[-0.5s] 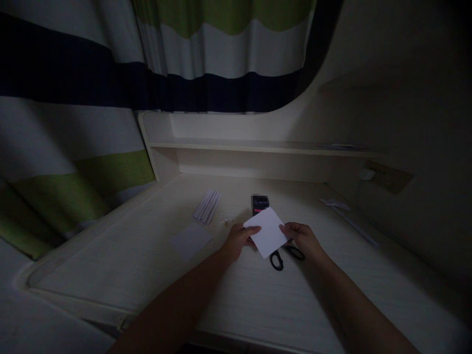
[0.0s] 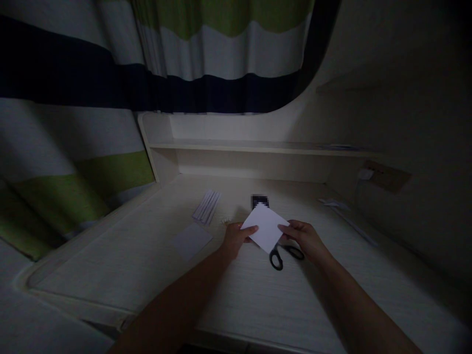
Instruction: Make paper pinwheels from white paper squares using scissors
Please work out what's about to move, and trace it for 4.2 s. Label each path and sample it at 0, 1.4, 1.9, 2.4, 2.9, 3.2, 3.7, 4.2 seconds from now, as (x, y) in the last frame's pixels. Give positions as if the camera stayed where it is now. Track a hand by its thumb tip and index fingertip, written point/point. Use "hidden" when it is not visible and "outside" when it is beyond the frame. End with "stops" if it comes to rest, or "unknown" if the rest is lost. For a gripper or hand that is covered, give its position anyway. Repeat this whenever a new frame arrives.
white paper square: (265, 227) (248, 213) (243, 208) (258, 217) (255, 215) (244, 209) (236, 200) (240, 202)
black-handled scissors: (278, 249) (277, 247) (277, 232) (259, 246) (256, 245) (269, 222) (259, 232) (258, 233)
left hand: (258, 227)/(257, 227) (252, 222)/(250, 217) (244, 215)/(244, 212) (255, 223)/(259, 218) (254, 220)/(258, 217) (243, 214)/(244, 210) (238, 212)/(234, 202) (242, 214)/(237, 203)
right hand: (280, 226)/(283, 233) (285, 257)/(285, 255) (282, 240)/(284, 244) (263, 246)/(261, 234) (260, 248)/(260, 233) (280, 224)/(275, 222) (274, 238)/(268, 234) (273, 237)/(266, 235)

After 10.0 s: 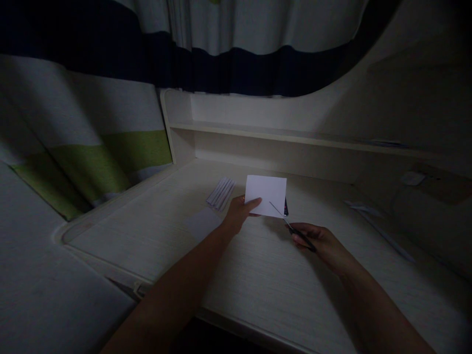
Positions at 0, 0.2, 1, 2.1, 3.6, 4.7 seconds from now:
white paper square: (265, 196) (265, 196) (266, 197) (267, 196) (286, 223) (285, 207)
black-handled scissors: (291, 227) (290, 227) (291, 227) (291, 227) (310, 215) (311, 214)
left hand: (262, 200)/(263, 198) (262, 200)/(262, 197) (262, 201)/(263, 198) (263, 201)/(263, 199) (273, 212)/(275, 217) (284, 220)/(285, 214)
right hand: (292, 238)/(287, 228) (292, 237)/(286, 228) (292, 237)/(286, 228) (291, 238)/(287, 228) (303, 224)/(308, 213) (300, 222)/(307, 214)

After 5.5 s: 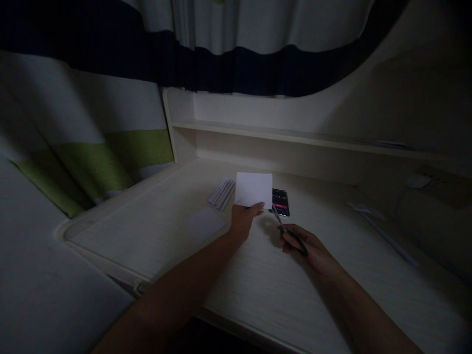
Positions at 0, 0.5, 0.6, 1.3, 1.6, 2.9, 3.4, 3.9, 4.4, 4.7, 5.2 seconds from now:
white paper square: (254, 191) (256, 191) (257, 190) (257, 190) (257, 190) (259, 191) (261, 191) (261, 192) stops
left hand: (266, 203)/(261, 198) (268, 204)/(263, 197) (267, 204)/(263, 197) (269, 204)/(265, 201) (269, 205)/(265, 203) (271, 206)/(264, 197) (273, 207)/(268, 204) (273, 208)/(269, 203) stops

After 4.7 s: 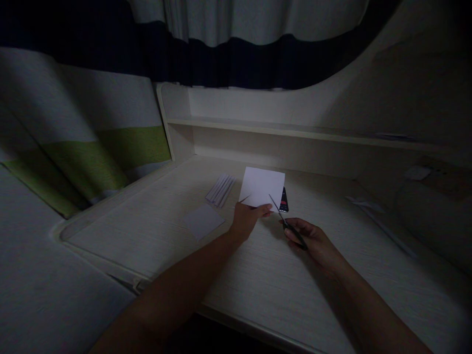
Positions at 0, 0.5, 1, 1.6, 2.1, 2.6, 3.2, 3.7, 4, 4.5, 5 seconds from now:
white paper square: (263, 189) (263, 188) (263, 188) (263, 189) (263, 189) (263, 189) (268, 196) (286, 221) (285, 218) (286, 210) (288, 205)
black-handled scissors: (285, 222) (286, 222) (286, 222) (286, 222) (286, 222) (284, 227) (313, 207) (312, 216) (311, 214) (314, 215) (317, 209)
left hand: (273, 205)/(269, 200) (274, 205)/(270, 199) (274, 206)/(269, 198) (274, 205)/(270, 198) (274, 205)/(271, 201) (262, 197)/(264, 196) (267, 202)/(267, 199) (278, 225)/(279, 220) (274, 216)/(273, 213) (265, 197)/(268, 200) (291, 228)/(294, 221)
right hand: (284, 231)/(281, 224) (284, 231)/(281, 224) (285, 231)/(282, 224) (284, 231)/(283, 224) (285, 231)/(283, 223) (280, 235)/(279, 225) (308, 214)/(309, 208) (301, 222)/(307, 211) (301, 222)/(307, 211) (303, 219)/(312, 210) (305, 217)/(315, 210)

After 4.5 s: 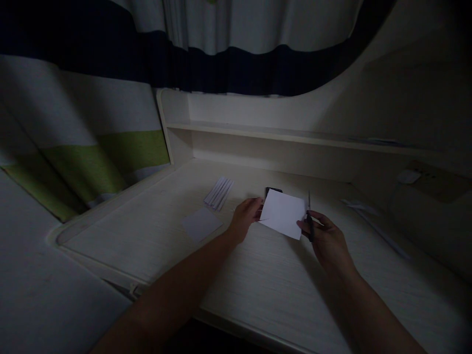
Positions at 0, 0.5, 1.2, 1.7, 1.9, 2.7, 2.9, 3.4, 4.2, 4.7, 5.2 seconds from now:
white paper square: (282, 212) (285, 208) (256, 186) (256, 187) (257, 186) (258, 187) (258, 187) (258, 187) (260, 188) (262, 190) (261, 192)
black-handled scissors: (310, 217) (313, 212) (287, 223) (281, 227) stops
left hand: (262, 200)/(265, 203) (288, 230)/(291, 224) (261, 200)/(262, 208) (268, 205)/(266, 203) (268, 206)/(266, 204) (269, 207)/(267, 203) (269, 207)/(267, 202) (269, 207)/(267, 203) (271, 209)/(268, 204) stops
right hand: (299, 222)/(308, 213) (301, 220)/(311, 212) (287, 228)/(281, 223) (281, 233)/(275, 229) stops

